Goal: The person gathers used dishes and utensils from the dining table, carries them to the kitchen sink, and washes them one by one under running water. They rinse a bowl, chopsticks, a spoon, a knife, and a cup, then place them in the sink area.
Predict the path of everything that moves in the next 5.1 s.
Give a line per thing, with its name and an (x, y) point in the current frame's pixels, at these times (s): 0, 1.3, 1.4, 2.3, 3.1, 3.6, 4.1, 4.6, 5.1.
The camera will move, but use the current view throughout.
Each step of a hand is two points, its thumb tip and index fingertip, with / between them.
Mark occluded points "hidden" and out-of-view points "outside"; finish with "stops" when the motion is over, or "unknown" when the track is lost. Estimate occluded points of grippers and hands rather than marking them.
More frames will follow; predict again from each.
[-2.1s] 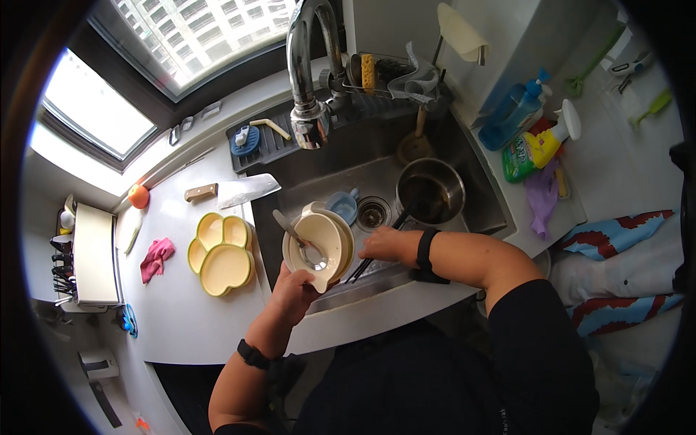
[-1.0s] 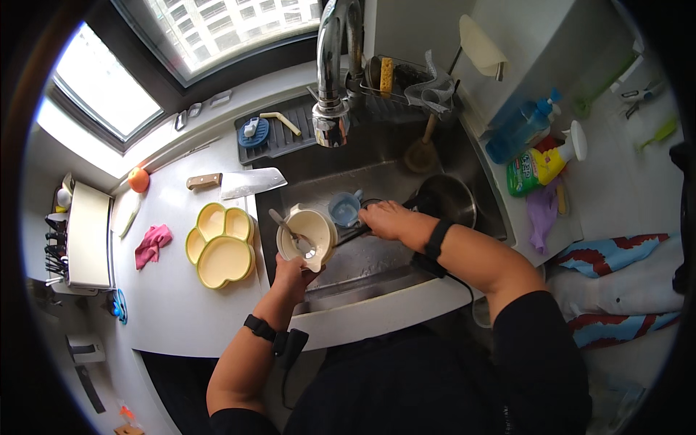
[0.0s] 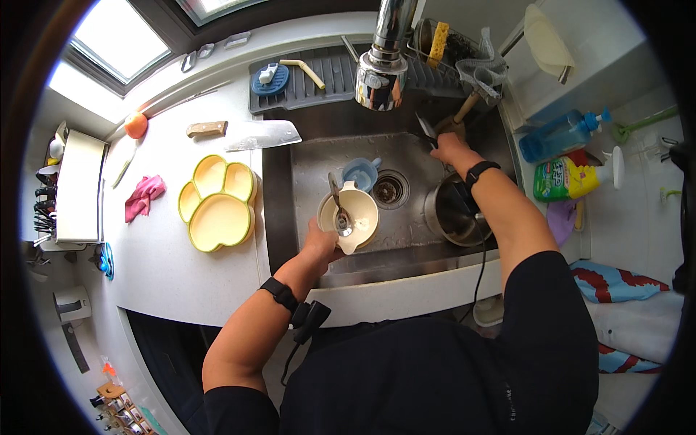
bunch of black chopsticks: (433, 138) (377, 167) (378, 185) (369, 188) (378, 196) (357, 197) (379, 200) stops
chrome faucet lever: (351, 50) (351, 50) (351, 50) (360, 63) (349, 58) stops
left hand: (342, 235)/(342, 216) (319, 113)/(336, 103) (324, 98)/(347, 98) (344, 59)/(357, 42) (393, 133)/(393, 137) (334, 112)/(369, 122) (368, 115)/(400, 128) (382, 122)/(405, 139) (368, 118)/(396, 136)
right hand: (434, 154)/(441, 148) (364, 175)/(375, 169) (347, 177)/(356, 174) (360, 148)/(353, 148) (358, 156)/(354, 155) (358, 132)/(342, 120) (362, 114)/(350, 125) (382, 107)/(358, 116) (371, 122)/(355, 135)

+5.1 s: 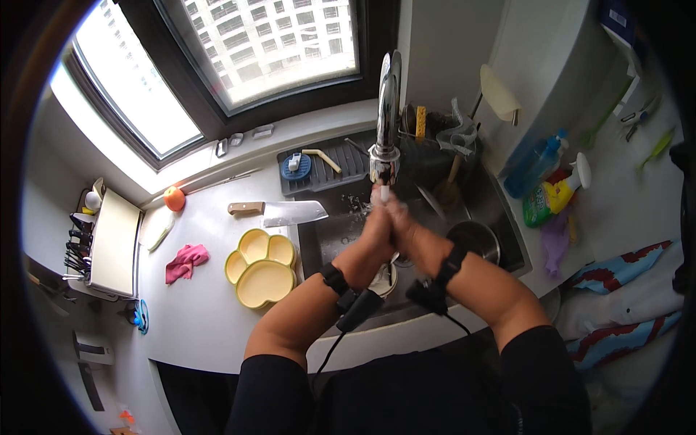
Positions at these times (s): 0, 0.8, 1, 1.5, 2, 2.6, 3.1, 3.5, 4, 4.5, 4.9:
bunch of black chopsticks: (391, 256) (380, 255) (376, 256) (389, 253) (390, 262) (387, 237) (399, 225) (408, 225) (451, 208) (488, 223) (509, 196)
left hand: (375, 192)/(399, 202) (366, 182)/(387, 188) (356, 190)/(377, 192) (371, 191)/(397, 196) (366, 189)/(389, 191) (348, 168)/(362, 173) (372, 150)/(362, 143) (350, 195)/(346, 190) (438, 231)/(434, 214) (503, 224)/(495, 216) (532, 171)/(527, 171)
right hand: (378, 194)/(367, 207) (383, 192)/(363, 205) (375, 196)/(355, 207) (388, 189)/(367, 200) (384, 190)/(365, 199) (369, 216)/(367, 215) (391, 204)/(383, 203) (407, 197)/(399, 202) (446, 193)/(448, 188) (503, 193)/(489, 202) (564, 174)/(557, 161)

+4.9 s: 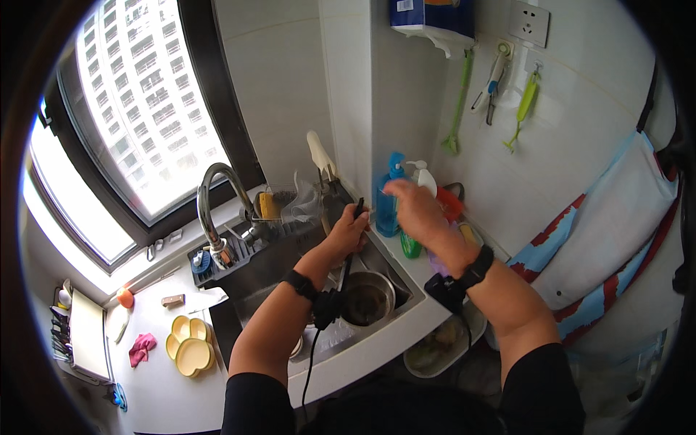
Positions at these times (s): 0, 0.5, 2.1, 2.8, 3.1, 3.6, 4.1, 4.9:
bunch of black chopsticks: (351, 244) (388, 230) (296, 302) (250, 313) (229, 328) (242, 326) (247, 332) (255, 341)
left hand: (367, 213)/(367, 213) (397, 182)/(396, 185) (308, 271)/(312, 273) (232, 301)/(241, 283) (203, 291)/(217, 277) (209, 288)/(222, 276) (235, 276)/(227, 276) (214, 291)/(241, 280)
right hand: (399, 202)/(388, 192) (404, 170)/(394, 155) (292, 263)/(286, 261) (244, 287)/(240, 289) (211, 314)/(211, 293) (214, 303)/(215, 295) (223, 290)/(222, 285) (214, 293)/(216, 291)

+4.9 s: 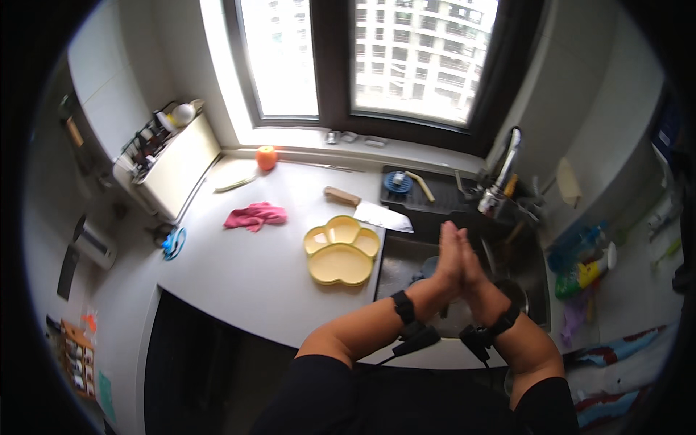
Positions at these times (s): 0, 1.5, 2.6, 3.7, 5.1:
bunch of black chopsticks: (449, 294) (460, 260) (445, 277) (468, 252) (456, 261)
left hand: (440, 225)/(459, 231) (449, 282)/(446, 280) (448, 223)/(449, 227) (452, 268)/(446, 262) (454, 177)/(455, 178)
right hand: (466, 232)/(444, 227) (476, 236)/(463, 243) (467, 225)/(448, 219) (485, 235)/(478, 233) (460, 239)/(454, 243)

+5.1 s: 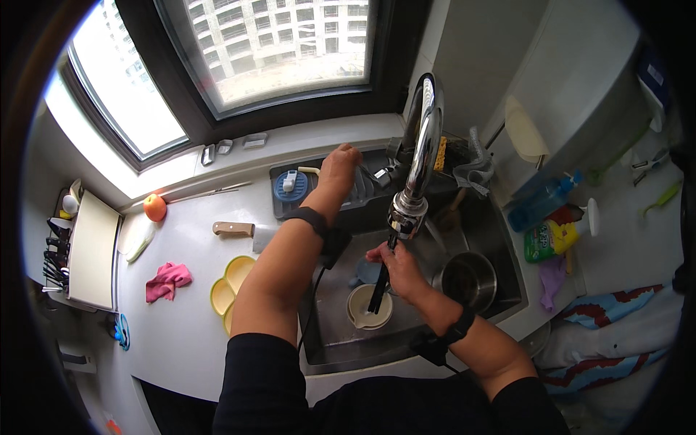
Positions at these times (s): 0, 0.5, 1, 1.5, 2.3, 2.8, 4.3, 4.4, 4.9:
bunch of black chopsticks: (384, 274) (379, 278) (369, 263) (389, 296) (380, 292) (399, 292) (387, 292) (399, 288) (406, 287)
chrome faucet lever: (364, 169) (361, 174) (380, 187) stops
left hand: (356, 159)/(358, 159) (352, 163)/(354, 157) (363, 225)/(378, 215) (377, 228)/(392, 223) (374, 227)/(388, 221) (383, 225)/(399, 228) (373, 223)/(388, 232) (376, 219)/(392, 219) (383, 221)/(401, 225)
right hand: (381, 245)/(375, 251) (378, 248)/(372, 253) (381, 242)/(367, 236) (394, 233)/(368, 229) (384, 235)/(368, 227) (402, 228)/(375, 233) (382, 225)/(357, 231) (390, 224)/(365, 230) (395, 227)/(378, 231)

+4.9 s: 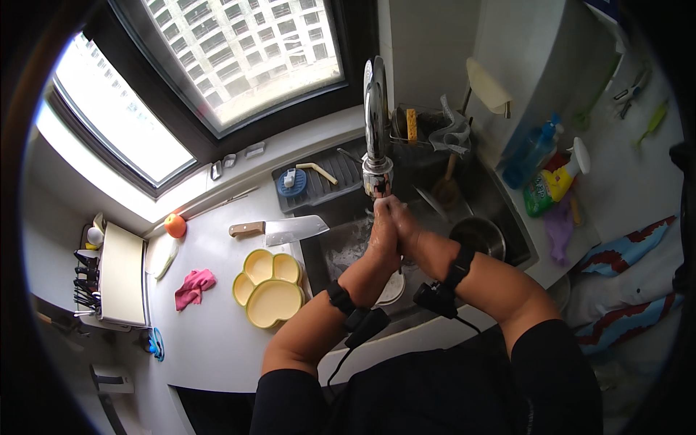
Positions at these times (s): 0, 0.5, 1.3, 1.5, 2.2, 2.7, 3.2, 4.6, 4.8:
bunch of black chopsticks: (399, 256) (384, 258) (377, 262) (393, 265) (379, 266) (379, 238) (373, 258) (377, 215) (372, 217)
left hand: (365, 198)/(385, 199) (365, 200)/(379, 197) (356, 197)/(373, 194) (365, 198)/(390, 199) (357, 202)/(369, 198) (379, 238)/(352, 221) (392, 254)/(389, 255) (341, 176)/(365, 179) (347, 173)/(354, 172)
right hand: (373, 200)/(361, 207) (372, 202)/(357, 210) (373, 206)/(357, 213) (376, 206)/(364, 211) (377, 203)/(359, 217) (373, 205)/(363, 217) (358, 219)/(356, 216) (362, 213)/(358, 201) (363, 220)/(364, 217)

